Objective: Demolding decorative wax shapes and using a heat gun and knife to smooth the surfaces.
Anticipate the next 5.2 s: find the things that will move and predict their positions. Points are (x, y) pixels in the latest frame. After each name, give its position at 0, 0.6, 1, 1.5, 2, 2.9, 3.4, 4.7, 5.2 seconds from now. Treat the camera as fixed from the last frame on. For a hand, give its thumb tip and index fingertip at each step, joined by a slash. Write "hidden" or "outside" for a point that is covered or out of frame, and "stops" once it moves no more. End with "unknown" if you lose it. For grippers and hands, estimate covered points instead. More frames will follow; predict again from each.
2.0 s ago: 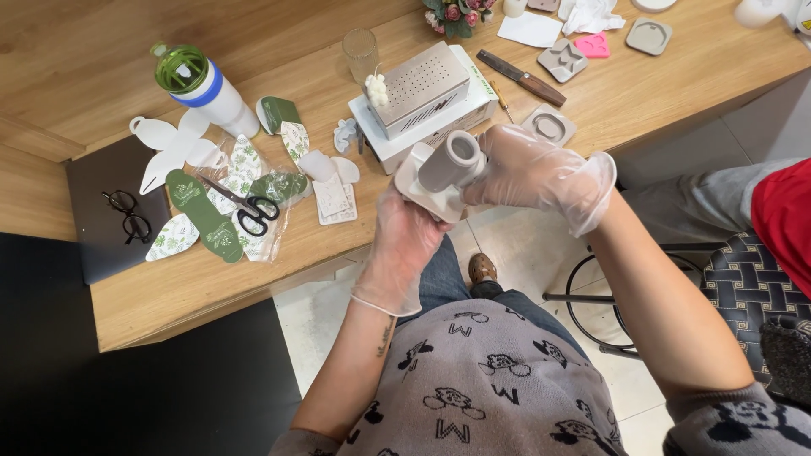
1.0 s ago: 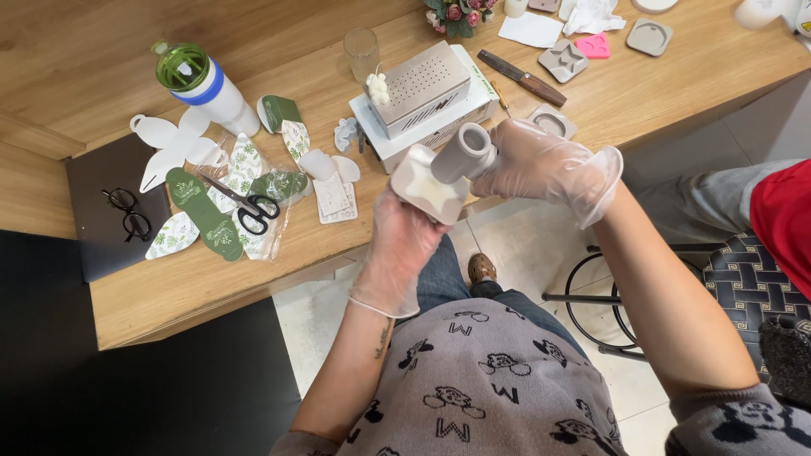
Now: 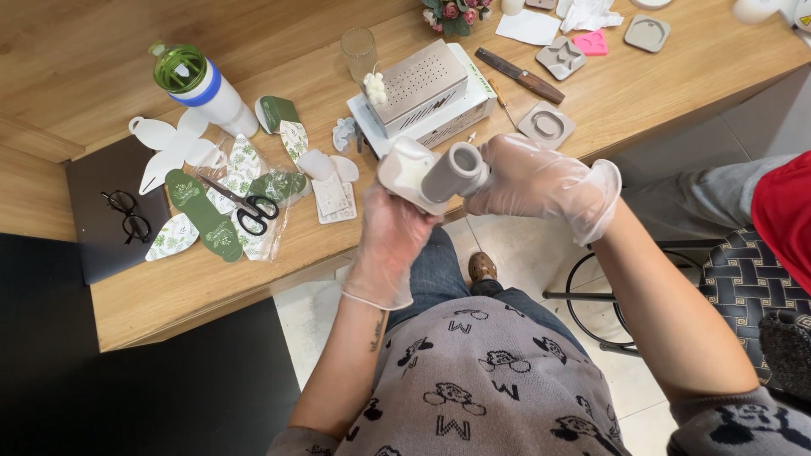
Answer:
silicone mold with white wax star: (413, 175) (406, 170) (422, 182) (442, 194) (417, 171) (442, 191) (427, 183) (455, 201) (422, 169)
grey handheld blower (heat gun): (463, 172) (465, 172) (477, 153) (470, 158) (468, 170) (476, 149) (465, 165) (476, 163) (477, 178)
left hand: (381, 157)/(419, 159) (373, 152)/(411, 153) (384, 159)/(424, 159) (404, 162)/(446, 166) (387, 154)/(427, 154) (404, 163)/(443, 167) (397, 160)/(437, 160) (424, 161)/(460, 166) (395, 147)/(432, 152)
right hand: (468, 218)/(478, 194) (467, 214)/(478, 189) (479, 197)/(493, 177) (469, 203)/(481, 182) (472, 217)/(484, 193) (475, 197)/(490, 177) (469, 211)/(479, 190) (476, 207)/(488, 188) (479, 221)/(490, 195)

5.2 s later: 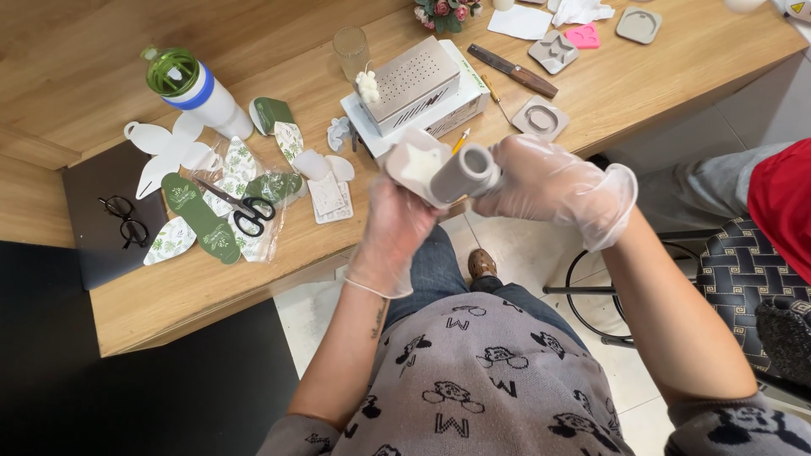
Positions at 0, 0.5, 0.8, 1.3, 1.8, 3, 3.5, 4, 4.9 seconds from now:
silicone mold with white wax star: (417, 166) (409, 166) (449, 193) (439, 181) (415, 167) (410, 163) (405, 171) (419, 177) (428, 178)
grey handheld blower (heat gun): (471, 174) (488, 168) (480, 153) (478, 161) (475, 169) (470, 172) (488, 167) (495, 156) (467, 164)
left hand: (389, 144)/(427, 149) (373, 142)/(412, 147) (412, 161)/(452, 165) (412, 154)/(449, 158) (385, 145)/(422, 150) (380, 149)/(416, 147) (375, 150)/(408, 151) (388, 155)/(420, 157) (403, 158)/(434, 156)
right hand: (474, 216)/(485, 190) (483, 212)/(497, 183) (471, 203)/(490, 176) (479, 207)/(489, 183) (471, 211)/(485, 191) (470, 217)/(481, 196) (485, 209)/(498, 187) (487, 200)/(506, 180) (465, 209)/(476, 185)

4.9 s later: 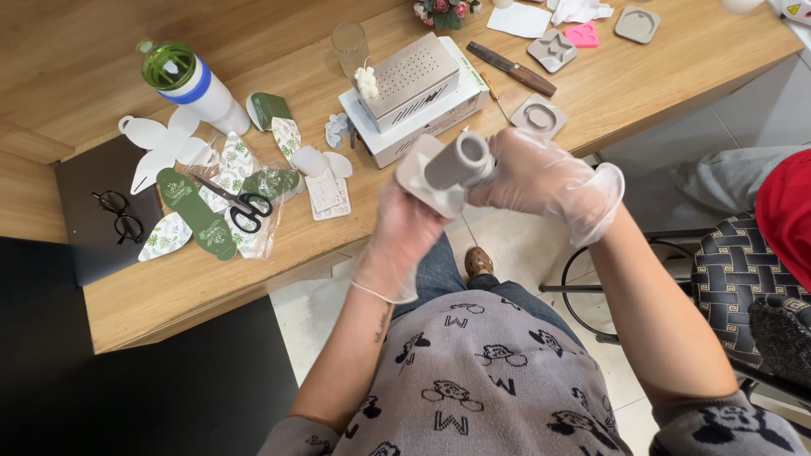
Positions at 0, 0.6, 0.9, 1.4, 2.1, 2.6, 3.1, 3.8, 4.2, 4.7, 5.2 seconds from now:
silicone mold with white wax star: (427, 176) (445, 172) (448, 172) (438, 171) (434, 171) (432, 171) (429, 170) (401, 156) (387, 132) (363, 138) (380, 135)
grey handheld blower (heat gun): (466, 162) (497, 142) (488, 142) (476, 169) (503, 148) (496, 156) (498, 168) (484, 123) (457, 100) (431, 61) (431, 68)
left hand: (402, 156)/(433, 154) (404, 171)/(433, 154) (400, 169)/(434, 153) (389, 170)/(431, 155) (380, 166)/(423, 153) (380, 166)/(425, 154) (376, 165)/(418, 151) (350, 156)/(386, 144) (338, 131)/(372, 123) (319, 139)/(349, 135) (338, 133)/(364, 130)
right hand: (463, 207)/(475, 183) (489, 189)/(510, 161) (481, 185)/(499, 159) (478, 201)/(488, 176) (497, 191)/(510, 168) (485, 203)/(501, 177) (496, 190)/(480, 164) (493, 122)/(469, 120) (459, 99)/(453, 104) (429, 64)/(439, 69) (481, 57)/(487, 54)

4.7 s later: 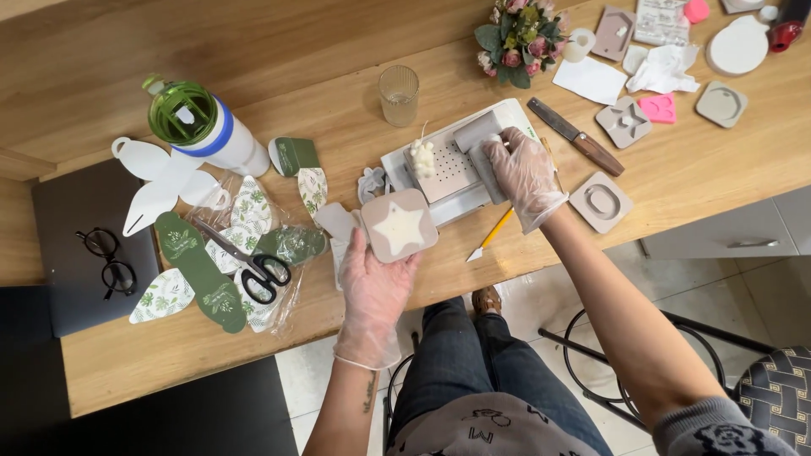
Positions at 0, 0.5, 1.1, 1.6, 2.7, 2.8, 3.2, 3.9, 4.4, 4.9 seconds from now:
silicone mold with white wax star: (398, 225) (419, 230) (449, 224) (459, 218) (466, 260) stops
wooden-handled knife: (575, 137) (575, 137) (568, 140) (617, 119) (538, 303) (538, 303) (542, 304) (535, 301) stops
left hand: (350, 228)/(381, 215) (374, 229)/(400, 215) (400, 221)/(430, 206) (414, 197)/(452, 167) (422, 225)/(471, 205) (421, 225)/(475, 210) (425, 225)/(476, 210) (432, 237)/(475, 215) stops
right hand: (482, 146)/(490, 146) (541, 142)/(547, 138) (587, 161)/(582, 139) (626, 174)/(629, 128) (574, 332)/(586, 294) (575, 332)/(586, 293) (578, 331)/(587, 293) (570, 326)/(579, 290) (573, 326)/(582, 293) (566, 323)/(575, 288)

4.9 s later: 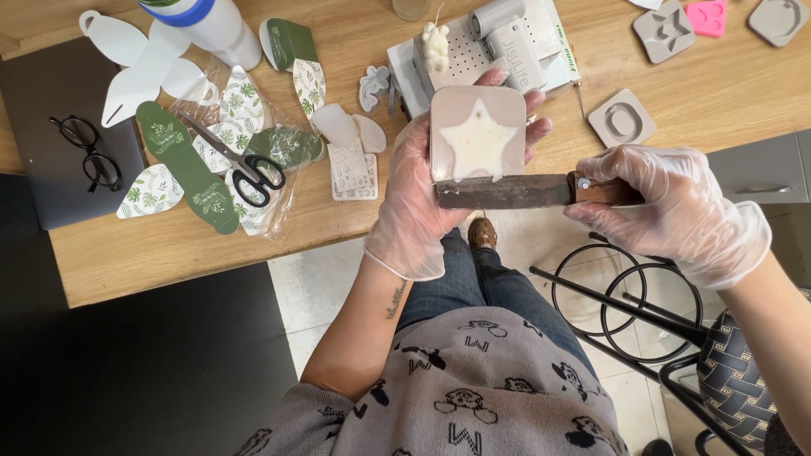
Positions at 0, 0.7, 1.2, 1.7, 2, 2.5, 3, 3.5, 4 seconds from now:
left hand: (448, 103)/(498, 72) (447, 103)/(498, 72) (445, 106)/(495, 72) (443, 108)/(492, 72) (438, 115)/(472, 93) (445, 108)/(498, 73) (444, 115)/(486, 91) (446, 111)/(499, 73) (444, 108)/(497, 73)
right hand: (573, 216)/(590, 178) (575, 206)/(593, 171) (573, 215)/(588, 180) (568, 208)/(588, 177) (570, 206)/(589, 174) (572, 199)/(591, 167) (577, 209)/(601, 178) (580, 216)/(596, 183) (569, 205)/(590, 175)

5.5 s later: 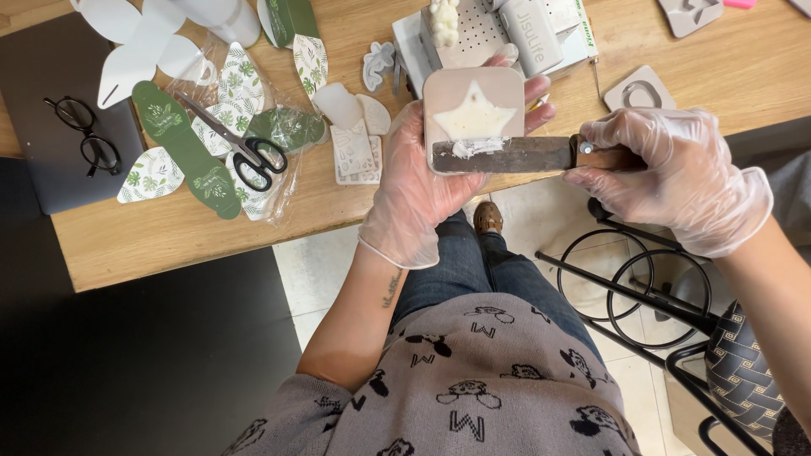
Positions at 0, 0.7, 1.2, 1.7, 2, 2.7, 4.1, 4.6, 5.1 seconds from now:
silicone mold with white wax star: (474, 118) (475, 122) (477, 126) (478, 127) (480, 132) (482, 132) (483, 139) stops
left hand: (442, 95)/(503, 59) (446, 100)/(508, 63) (444, 100)/(514, 70) (445, 106)/(509, 81) (442, 109)/(499, 91) (449, 109)/(525, 82) (447, 112)/(491, 108) (446, 112)/(482, 111) (445, 113)/(481, 112)
right hand: (576, 175)/(595, 144) (576, 174)/(599, 142) (575, 172)/(599, 140) (579, 170)/(602, 137) (583, 170)/(608, 138) (585, 175)/(605, 145) (585, 173)/(607, 137) stops

